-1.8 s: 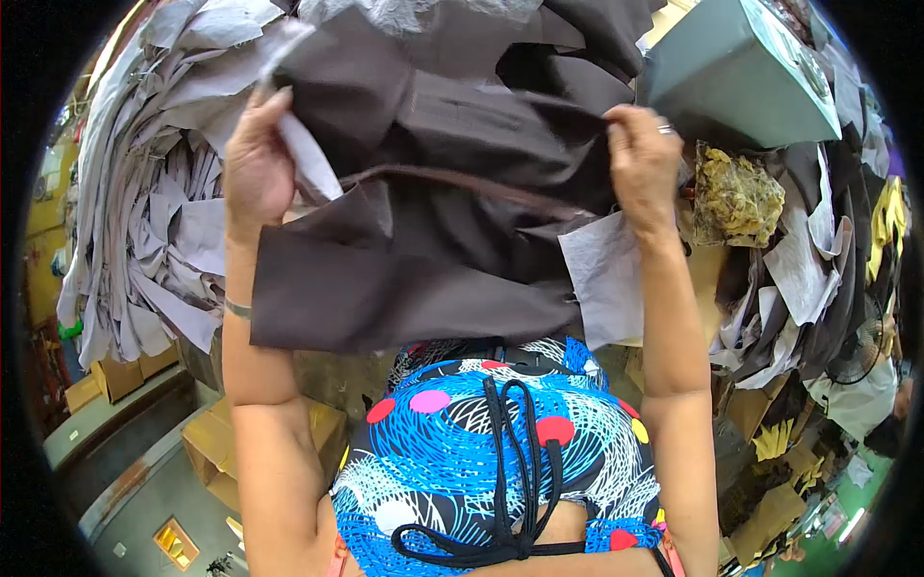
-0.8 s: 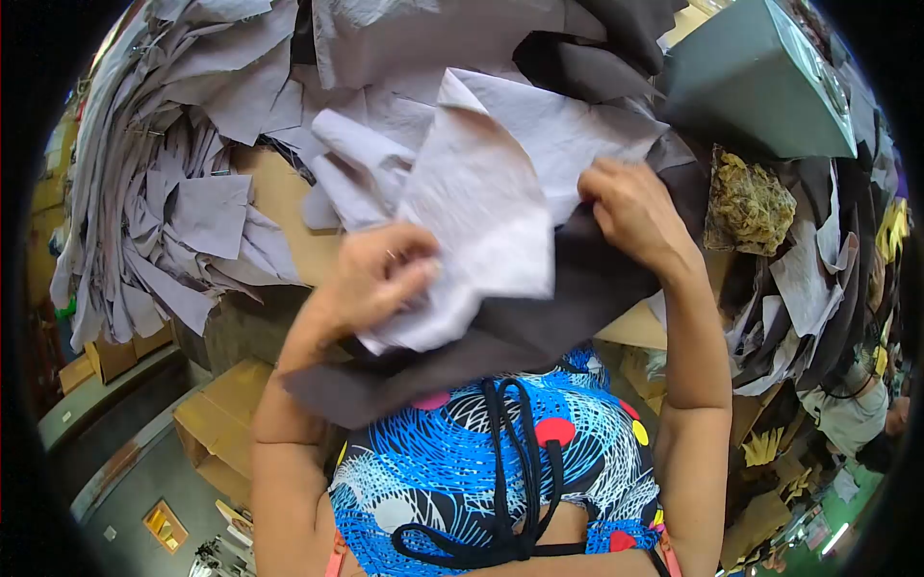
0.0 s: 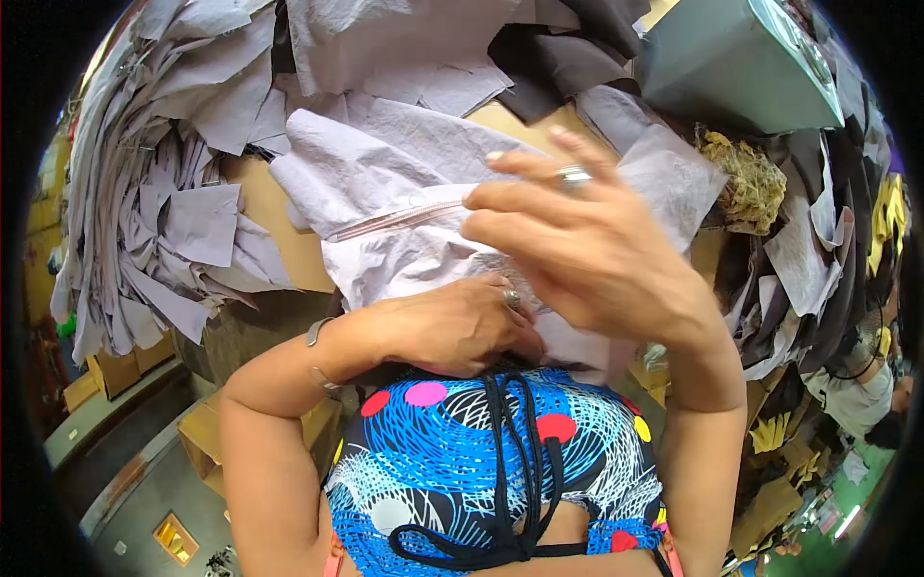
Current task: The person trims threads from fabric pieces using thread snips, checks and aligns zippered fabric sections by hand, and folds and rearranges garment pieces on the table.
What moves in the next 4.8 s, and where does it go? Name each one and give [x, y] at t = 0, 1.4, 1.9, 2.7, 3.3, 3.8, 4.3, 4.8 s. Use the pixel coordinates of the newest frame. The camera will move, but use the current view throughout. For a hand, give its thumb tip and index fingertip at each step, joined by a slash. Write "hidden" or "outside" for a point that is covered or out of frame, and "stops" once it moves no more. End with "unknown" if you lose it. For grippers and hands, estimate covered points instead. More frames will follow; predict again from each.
lilac zippered fabric piece with dark lining: [469, 231] [437, 157] [430, 186] [445, 188] [455, 209] [229, 175] hidden [71, 160]
left hand: [497, 359]/[535, 356] [309, 199]/[304, 163] [371, 231]/[388, 202] [297, 215]/[313, 178] [198, 231]/[194, 193] [134, 222]/[138, 168] unknown
right hand: [530, 250]/[474, 219] [636, 240]/[634, 208] [586, 279]/[589, 256] [643, 267]/[647, 248] [627, 256]/[642, 225] [726, 184]/[727, 137] unknown

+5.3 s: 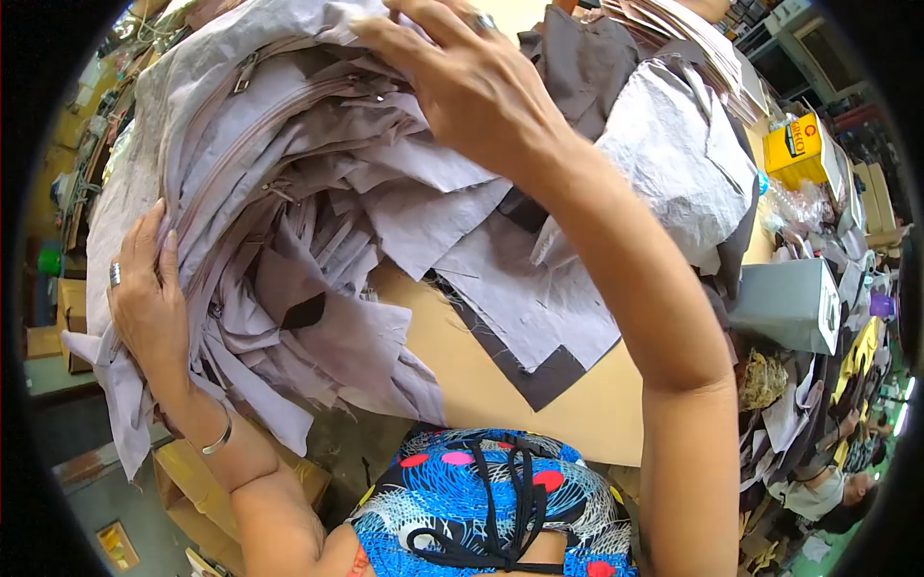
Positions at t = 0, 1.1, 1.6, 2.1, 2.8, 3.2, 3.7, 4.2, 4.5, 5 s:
lilac zippered fabric piece with dark lining: [188, 123] [648, 139] stops
lilac zippered fabric piece with dark lining: [671, 159] [715, 252] [631, 262] [636, 301] [566, 339] [574, 349] [610, 344] [704, 333] [676, 321] [640, 315]
left hand: [161, 237]/[156, 203] [667, 224]/[660, 214] [490, 305]/[480, 295] [546, 355]/[548, 319] [388, 333]/[399, 282] [371, 344]/[396, 304] [565, 380]/[569, 347] [759, 303]/[741, 261] [663, 372]/[674, 324] [635, 403]/[663, 397]
right hand: [395, 88]/[368, 21] [666, 387]/[669, 368] [683, 273]/[690, 252] [571, 399]/[577, 365] [617, 379]/[640, 354] [687, 336]/[695, 327] [586, 407]/[585, 391] [741, 364]/[726, 353] [692, 387]/[680, 368] [691, 361]/[682, 359]

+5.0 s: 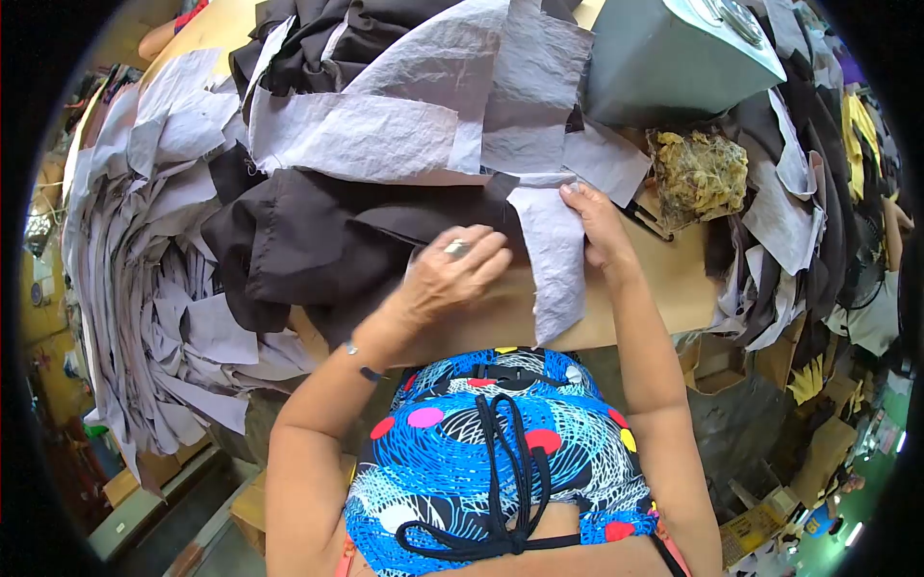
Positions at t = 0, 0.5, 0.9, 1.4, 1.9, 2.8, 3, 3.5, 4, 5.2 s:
lilac zippered fabric piece with dark lining: [397, 173] [400, 166] [400, 168] [392, 174] [396, 178] [418, 167] [426, 163] [454, 170] [470, 180] [473, 189]
left hand: [485, 272]/[510, 249] [477, 224]/[486, 202] [489, 208]/[494, 187] [467, 254]/[476, 242] [466, 264]/[497, 237] [468, 266]/[474, 253] [534, 278]/[539, 250] [556, 298]/[570, 282] [583, 314]/[588, 306] [590, 310]/[591, 306]
right hand: [558, 188]/[544, 191] [554, 195]/[538, 195] [552, 191]/[532, 189] [526, 195]/[531, 205] [531, 172]/[545, 177] [564, 180]/[546, 148] [573, 174]/[560, 139] [613, 240]/[602, 204] [615, 305]/[617, 297] [610, 309]/[614, 305]

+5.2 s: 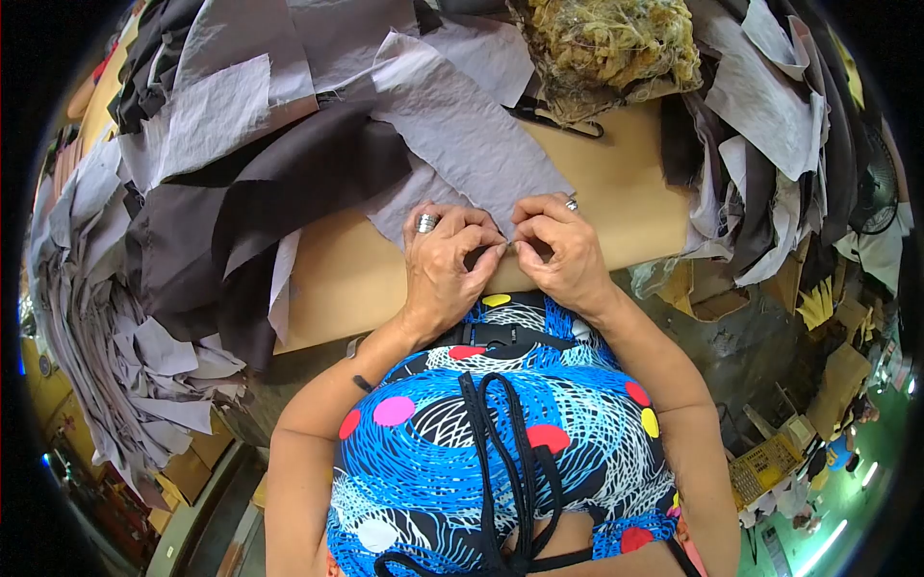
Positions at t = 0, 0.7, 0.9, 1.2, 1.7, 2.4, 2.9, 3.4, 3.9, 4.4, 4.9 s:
right hand: [521, 245]/[525, 239] [521, 242]/[523, 238] [522, 243]/[523, 238] [517, 246]/[521, 241] [523, 245]/[525, 236] [518, 246]/[520, 237] [520, 250]/[526, 240] [520, 242]/[522, 232] [520, 239]/[525, 232] [500, 229]/[512, 224] [480, 207]/[505, 212]

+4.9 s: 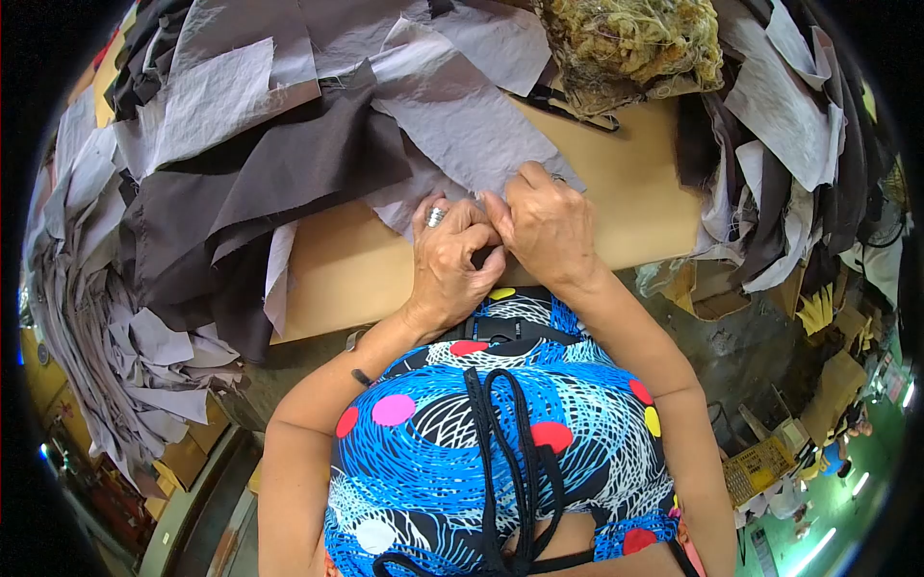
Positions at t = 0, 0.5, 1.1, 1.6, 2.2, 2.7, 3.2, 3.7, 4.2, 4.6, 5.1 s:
black thread snips: [572, 110] [572, 110] [572, 110] [572, 110] [572, 123] [534, 184] [493, 194] [602, 139] [612, 143] stops
left hand: [500, 251]/[497, 248] [501, 250]/[499, 240] [498, 252]/[495, 243] [502, 248]/[498, 245] [489, 242]/[466, 238] [461, 201]/[457, 193] [461, 205]/[452, 202] [384, 236]/[370, 236] [476, 260]/[492, 244] [470, 262]/[490, 244] [478, 258]/[510, 230]
right hand: [487, 199]/[514, 205] [503, 215]/[503, 200] [477, 196]/[501, 192] [483, 168]/[501, 180] [572, 136]/[574, 120] [519, 199]/[527, 164] [490, 209]/[499, 188] [592, 134]/[604, 108] [519, 230]/[527, 218] [517, 229]/[525, 221] [524, 233]/[532, 229]

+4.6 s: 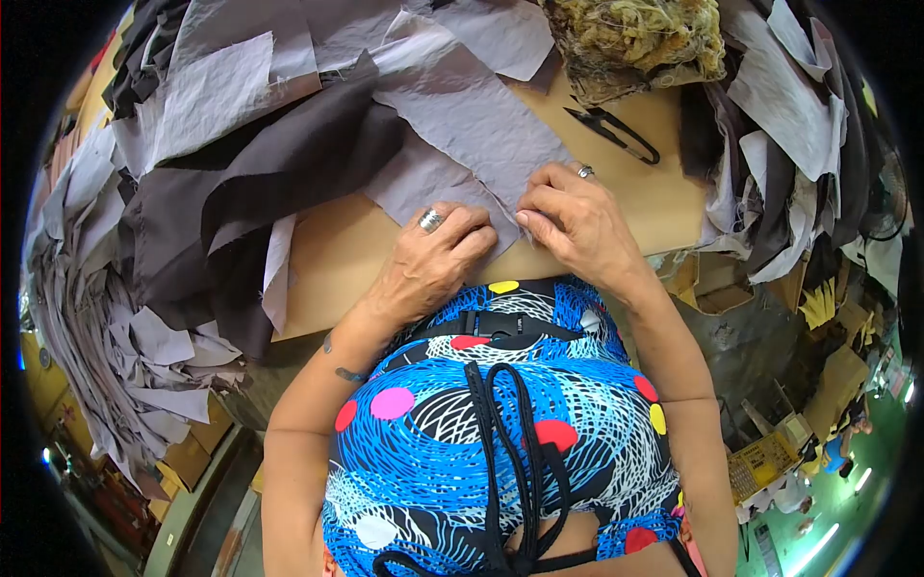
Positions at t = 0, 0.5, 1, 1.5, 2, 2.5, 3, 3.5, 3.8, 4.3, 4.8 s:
left hand: [473, 254]/[494, 235] [481, 250]/[514, 221] [483, 253]/[511, 217] [486, 249]/[518, 215] [494, 250]/[526, 218] [486, 248]/[517, 210] [487, 243]/[517, 204] [478, 230]/[497, 188] [487, 239]/[517, 207] [472, 238]/[495, 200] [479, 231]/[508, 188]
right hand: [521, 219]/[528, 212] [527, 224]/[536, 219] [543, 170]/[556, 125] [537, 166]/[551, 124] [550, 158]/[548, 125] [548, 153]/[544, 116] [549, 137]/[529, 94] [538, 126]/[511, 77] [540, 130]/[514, 84] [540, 119]/[509, 73] [540, 119]/[508, 76]

